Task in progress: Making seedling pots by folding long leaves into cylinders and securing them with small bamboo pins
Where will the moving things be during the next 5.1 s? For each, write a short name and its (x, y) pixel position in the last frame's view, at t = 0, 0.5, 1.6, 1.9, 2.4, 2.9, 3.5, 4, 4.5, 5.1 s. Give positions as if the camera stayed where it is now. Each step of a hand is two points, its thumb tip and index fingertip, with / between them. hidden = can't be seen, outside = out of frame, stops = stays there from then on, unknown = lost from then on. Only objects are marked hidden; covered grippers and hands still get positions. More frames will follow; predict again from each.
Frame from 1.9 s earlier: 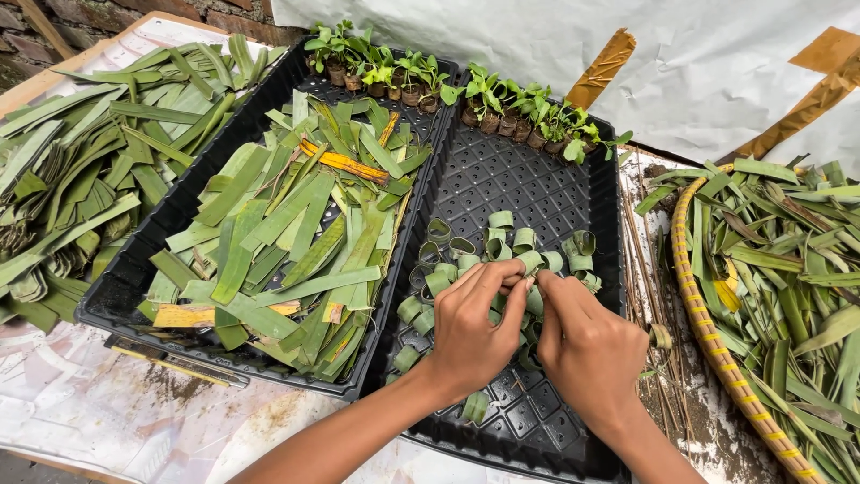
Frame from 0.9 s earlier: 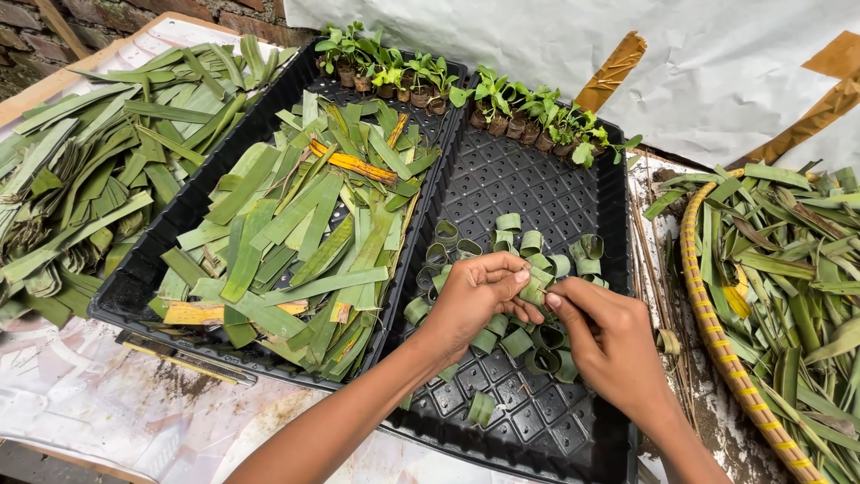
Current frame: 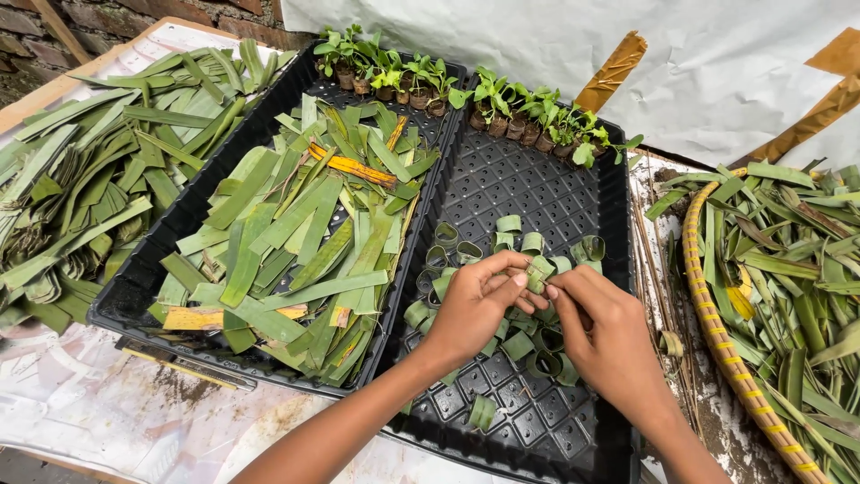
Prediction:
rolled green leaf ring: (539, 273) (543, 272) (557, 281) (542, 279) (534, 280) (544, 280) (522, 277) hidden hidden hidden
left hand: (527, 277)/(541, 273) (541, 283)/(540, 287) (547, 290)/(548, 285) (537, 286)/(536, 285) (525, 267)/(535, 282) (531, 285)/(537, 278) (497, 267)/(506, 262) (509, 270)/(519, 266) (322, 254)/(333, 249) (272, 282)/(259, 266)
right hand: (553, 290)/(548, 298) (554, 291)/(545, 304) (559, 287)/(561, 295) (556, 293)/(562, 307) (524, 320)/(530, 261) (541, 295)/(549, 267) (560, 296)/(549, 294) (549, 291)/(539, 285) (397, 271)/(397, 279) (307, 262)/(294, 254)

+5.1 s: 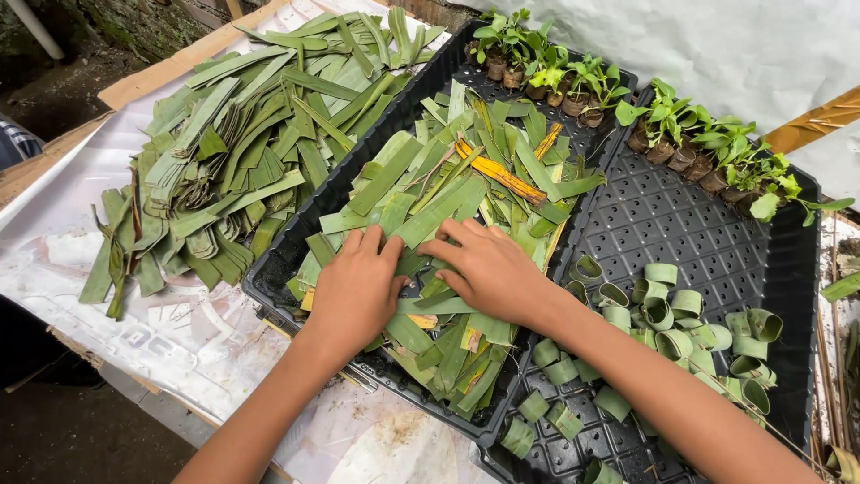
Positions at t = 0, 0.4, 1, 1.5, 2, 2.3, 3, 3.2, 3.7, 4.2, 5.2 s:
green leaf strip: hidden hidden hidden (476, 271) (478, 268) (531, 279) (694, 401) (677, 395) (690, 405) (687, 399) (668, 383)
left hand: (400, 282)/(391, 263) (402, 283)/(396, 246) (408, 278)/(391, 230) (406, 280)/(400, 239) (438, 274)/(458, 273) (517, 288)/(522, 308) (701, 414)/(690, 415) (693, 394)/(684, 404) (697, 395)/(697, 404) (696, 398)/(677, 413) (659, 365)/(663, 369)
right hand: (442, 272)/(429, 259) (449, 253)/(433, 224) (443, 249)/(431, 240) (452, 255)/(443, 242) (489, 253)/(477, 247) (532, 335)/(516, 326) (806, 407)/(816, 402) (778, 411)/(789, 409) (725, 425)/(725, 407) (718, 408)/(728, 369) (667, 430)/(688, 387)

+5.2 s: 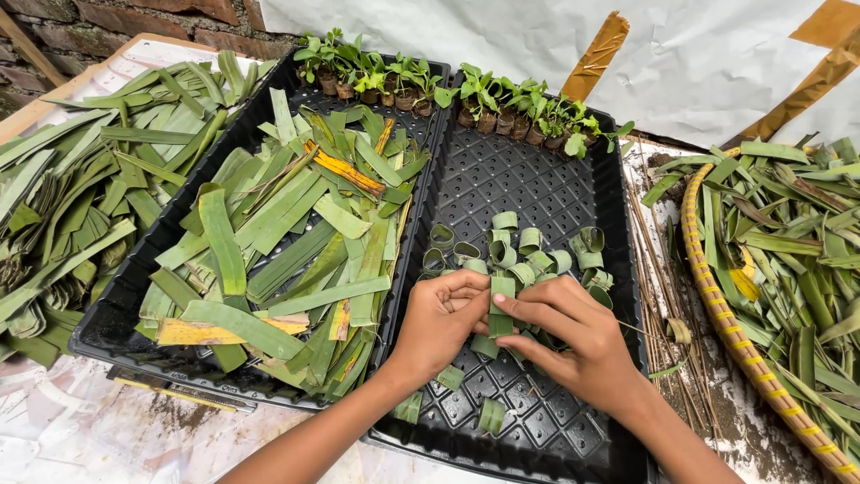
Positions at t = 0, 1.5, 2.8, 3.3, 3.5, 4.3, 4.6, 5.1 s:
green leaf strip: (501, 307) (508, 285) (504, 289) (512, 294) (509, 288) (506, 303) stops
thin bamboo stick: (632, 328) hidden (635, 368) (631, 370) (639, 349) (634, 358) (641, 356) (632, 350)
left hand: (494, 295)/(498, 297) (500, 300)/(504, 299) (505, 311)/(502, 301) (508, 311)/(508, 305) (501, 295)/(504, 294) stops
right hand: (498, 344)/(499, 301) (544, 298)/(555, 294) (525, 311)/(516, 309) (527, 313)/(520, 320) (526, 308)/(520, 300) (527, 310)/(519, 316) (526, 318)/(519, 307) (527, 306)/(522, 311)

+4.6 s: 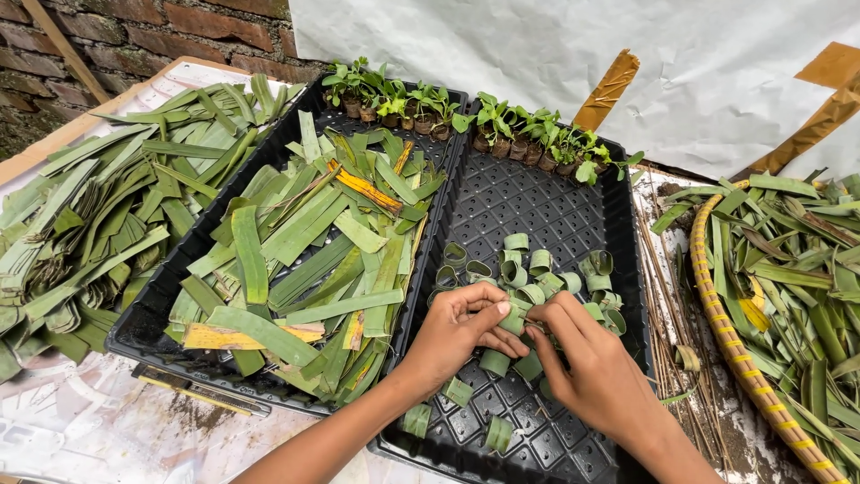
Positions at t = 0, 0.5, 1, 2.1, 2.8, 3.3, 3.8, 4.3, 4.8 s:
green leaf strip: (515, 316) (515, 315) (525, 313) (569, 296) (558, 302) (555, 302) (551, 292) (546, 302) (539, 300)
left hand: (512, 306)/(514, 317) (510, 306)/(513, 313) (521, 320)/(532, 319) (563, 302)/(566, 300) (555, 312)/(551, 315) (554, 308)/(557, 311) (543, 300)/(552, 294) (548, 315)/(548, 311) (541, 294)/(544, 306)
right hand: (536, 334)/(530, 323) (538, 321)/(533, 326) (536, 320)/(534, 333) (584, 303)/(578, 313) (566, 311)/(570, 319) (563, 310)/(561, 318) (563, 309)/(558, 311) (556, 318)/(558, 333) (584, 310)/(569, 332)

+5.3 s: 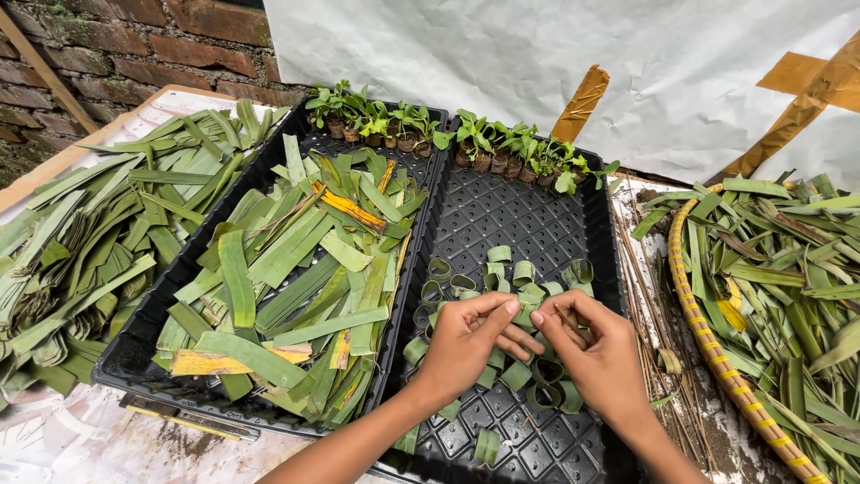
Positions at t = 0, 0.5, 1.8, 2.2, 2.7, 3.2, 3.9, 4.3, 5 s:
left hand: (521, 306)/(538, 316) (498, 293)/(514, 290) (362, 309)/(385, 309) (288, 344)/(296, 322) (268, 321)/(276, 331) (271, 313)/(274, 311) (309, 338)/(309, 336) (313, 336)/(306, 324) (311, 342)/(314, 322)
right hand: (537, 320)/(537, 324) (551, 306)/(551, 316) (494, 290)/(494, 297) (337, 319)/(330, 303) (348, 282)/(357, 285) (348, 297)/(339, 292) (351, 302)/(342, 297) (342, 297)/(335, 294) (353, 309)/(342, 306)

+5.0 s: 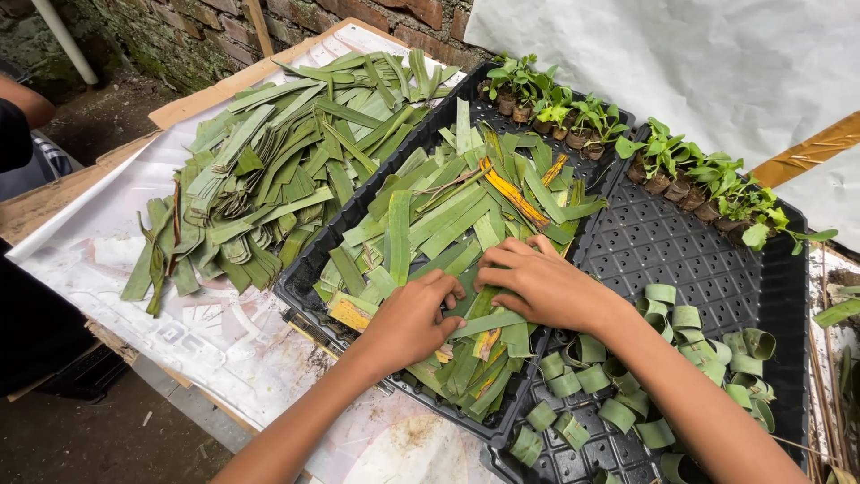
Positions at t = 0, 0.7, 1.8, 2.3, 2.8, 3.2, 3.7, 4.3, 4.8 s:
green leaf strip: (465, 273) (482, 251) (716, 446) (841, 469) (822, 443) (771, 446) (760, 411) (774, 415) (803, 423)
left hand: (453, 320)/(457, 300) (464, 286)/(458, 261) (685, 391)/(676, 391) (739, 427)/(723, 429) (727, 398)/(722, 406) (695, 392)/(705, 392) (687, 378)/(695, 376) (707, 389)/(705, 398) (718, 386)/(723, 391)
right hand: (496, 300)/(485, 292) (488, 268)/(488, 272) (728, 392)/(719, 376) (799, 418)/(799, 402) (778, 422)/(767, 397) (738, 416)/(754, 391) (708, 413)/(725, 385) (715, 407)/(718, 404) (731, 405)/(735, 420)

